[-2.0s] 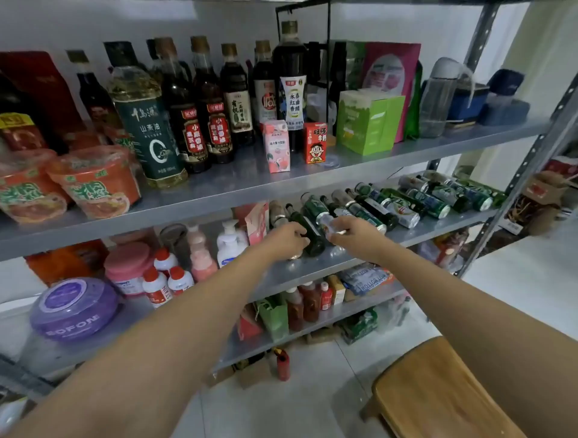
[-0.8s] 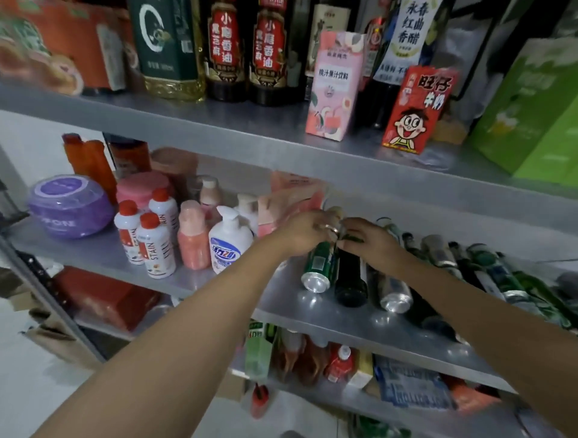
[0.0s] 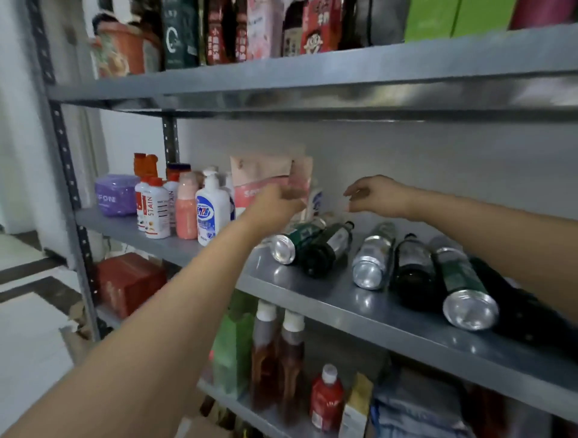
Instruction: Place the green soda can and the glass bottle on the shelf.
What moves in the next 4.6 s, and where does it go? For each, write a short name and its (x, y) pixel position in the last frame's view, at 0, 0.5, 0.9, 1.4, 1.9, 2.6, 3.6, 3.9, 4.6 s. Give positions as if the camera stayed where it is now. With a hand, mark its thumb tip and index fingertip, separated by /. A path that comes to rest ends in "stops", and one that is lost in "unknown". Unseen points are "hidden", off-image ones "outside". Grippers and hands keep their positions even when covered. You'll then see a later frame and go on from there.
white beer can: (323, 222) (323, 222) (323, 222) (332, 220) (334, 219) (335, 217) (329, 211) (329, 209) (333, 208)
left hand: (304, 202)/(307, 191) (320, 199)/(320, 201) (310, 206)/(303, 210) (325, 216)/(311, 211) (333, 218)/(312, 220) (332, 222)/(314, 220) (316, 210)/(313, 211) (315, 206)/(310, 208) (311, 208)/(303, 212)
right hand: (341, 208)/(343, 196) (349, 198)/(352, 195) (323, 202)/(337, 200) (328, 206)/(340, 203) (323, 206)/(339, 211) (322, 205)/(334, 209) (322, 206)/(327, 185) (322, 203)/(328, 184) (332, 195)/(335, 189)

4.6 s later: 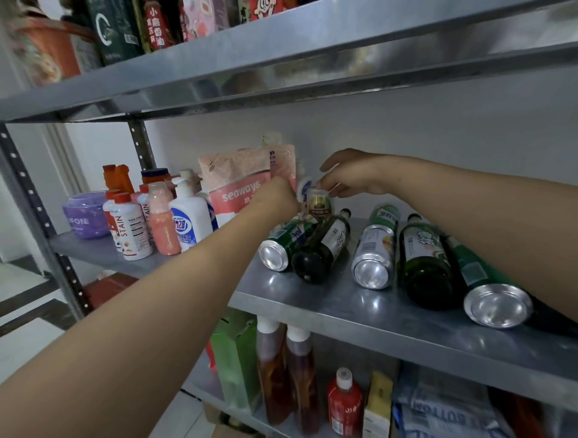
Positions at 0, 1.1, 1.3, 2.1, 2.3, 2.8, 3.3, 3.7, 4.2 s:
tall green beer can: (287, 242) (285, 221) (276, 218) (262, 219) stops
green glass beer bottle: (322, 248) (322, 248) (322, 248) (322, 248) (322, 248) (322, 248) (328, 249) (330, 248) (320, 211)
left hand: (297, 204)/(290, 210) (302, 216)/(285, 206) (287, 216)/(267, 198) (269, 225)/(250, 205) (253, 230)/(244, 230) (329, 213)/(313, 215) (345, 239)/(324, 231) (343, 242)/(324, 232) (337, 218)/(311, 198)
right hand: (319, 187)/(321, 178) (292, 193)/(302, 193) (265, 201)/(269, 196) (243, 213)/(247, 195) (245, 202)/(254, 191) (307, 181)/(330, 171) (321, 188)/(342, 181) (326, 190)/(342, 189) (312, 171)/(329, 176)

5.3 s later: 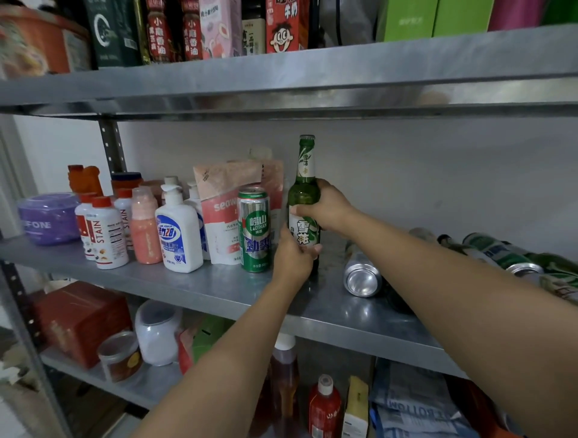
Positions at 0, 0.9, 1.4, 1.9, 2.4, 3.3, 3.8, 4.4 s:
tall green beer can: (363, 235) (363, 235) (365, 238) (367, 225) (349, 207) (342, 206) stops
left hand: (318, 247)/(296, 227) (366, 199)/(363, 205) (378, 229)/(358, 225) (379, 228)/(358, 226) (359, 209)/(342, 193) (358, 211)/(336, 206) (377, 255)/(348, 237) (379, 264)/(349, 256)
right hand: (291, 210)/(303, 186) (375, 189)/(381, 196) (381, 193)/(378, 191) (375, 198)/(379, 198) (338, 194)/(346, 189) (347, 202)/(358, 202) (353, 216)/(367, 210) (344, 229)/(358, 219)

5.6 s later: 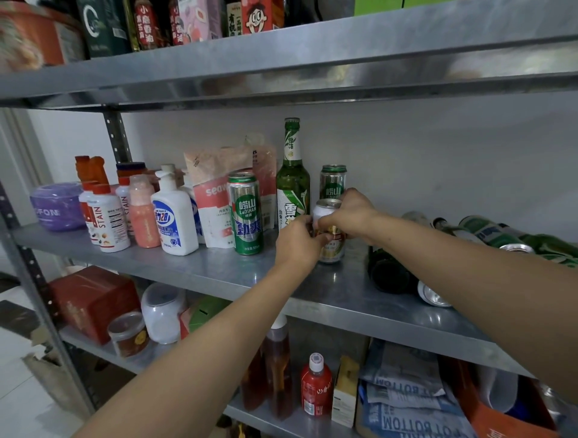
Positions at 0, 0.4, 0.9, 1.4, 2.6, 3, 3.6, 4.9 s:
green glass beer bottle: (388, 267) (388, 267) (388, 267) (384, 256) (389, 206) (377, 200) (370, 190) (367, 188)
left hand: (331, 236)/(321, 225) (326, 237)/(313, 231) (379, 218)/(367, 209) (407, 231)/(386, 233) (409, 218)/(374, 191) (392, 226)/(368, 193) (383, 237)/(371, 211) (434, 222)/(416, 225)
right hand: (312, 228)/(328, 208) (310, 233)/(328, 207) (365, 184)/(383, 177) (386, 196)/(399, 193) (370, 196)/(385, 190) (363, 209)/(374, 182) (356, 193)/(372, 171) (425, 193)/(434, 184)

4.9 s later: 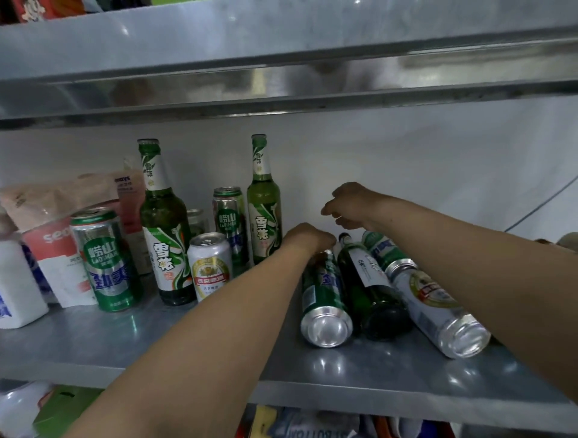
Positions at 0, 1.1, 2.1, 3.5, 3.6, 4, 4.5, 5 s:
white beer can: hidden (314, 218) (299, 233) (302, 240) stops
tall green beer can: (324, 298) (324, 298) (324, 298) (314, 302) (308, 299) (288, 262) (276, 259) (274, 259)
left hand: (333, 241)/(319, 245) (327, 230)/(313, 213) (309, 245)/(301, 240) (335, 278)/(309, 269) (325, 278)/(309, 274) (283, 294)/(272, 238) (277, 286)/(267, 241) (273, 291)/(269, 253)
right hand: (319, 212)/(331, 200) (301, 216)/(310, 211) (284, 233)/(303, 228) (294, 258)/(313, 244) (293, 258)/(313, 251) (263, 283)/(279, 256) (256, 277)/(280, 248) (259, 283)/(282, 256)

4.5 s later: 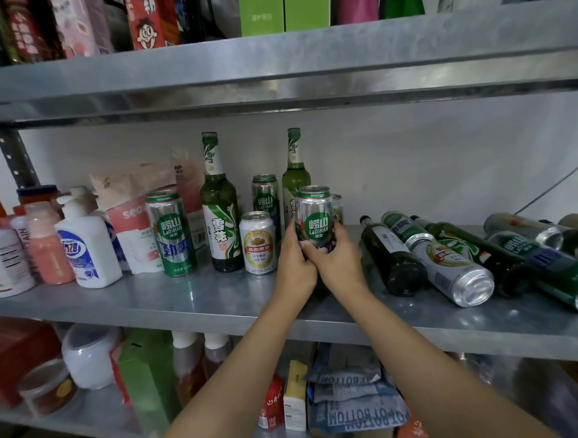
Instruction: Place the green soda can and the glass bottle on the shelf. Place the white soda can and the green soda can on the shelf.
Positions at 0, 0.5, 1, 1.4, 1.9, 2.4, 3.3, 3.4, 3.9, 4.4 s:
green glass beer bottle: (392, 256) (392, 256) (392, 256) (395, 257) (384, 260) (380, 259) (373, 204) (372, 203) (370, 195) (368, 195)
left hand: (315, 254)/(306, 217) (311, 258)/(307, 228) (365, 242)/(341, 213) (420, 242)/(363, 232) (396, 245)/(369, 248) (390, 246)/(372, 246) (388, 242)/(360, 218) (385, 243)/(359, 221) (363, 247)/(357, 224) (367, 245)/(357, 222)
right hand: (299, 245)/(317, 223) (301, 251)/(318, 230) (369, 198)/(377, 190) (392, 206)/(403, 212) (362, 236)/(376, 229) (346, 240)/(361, 238) (352, 192)/(370, 179) (352, 195)/(368, 172) (349, 191)/(363, 168) (346, 191)/(363, 168)

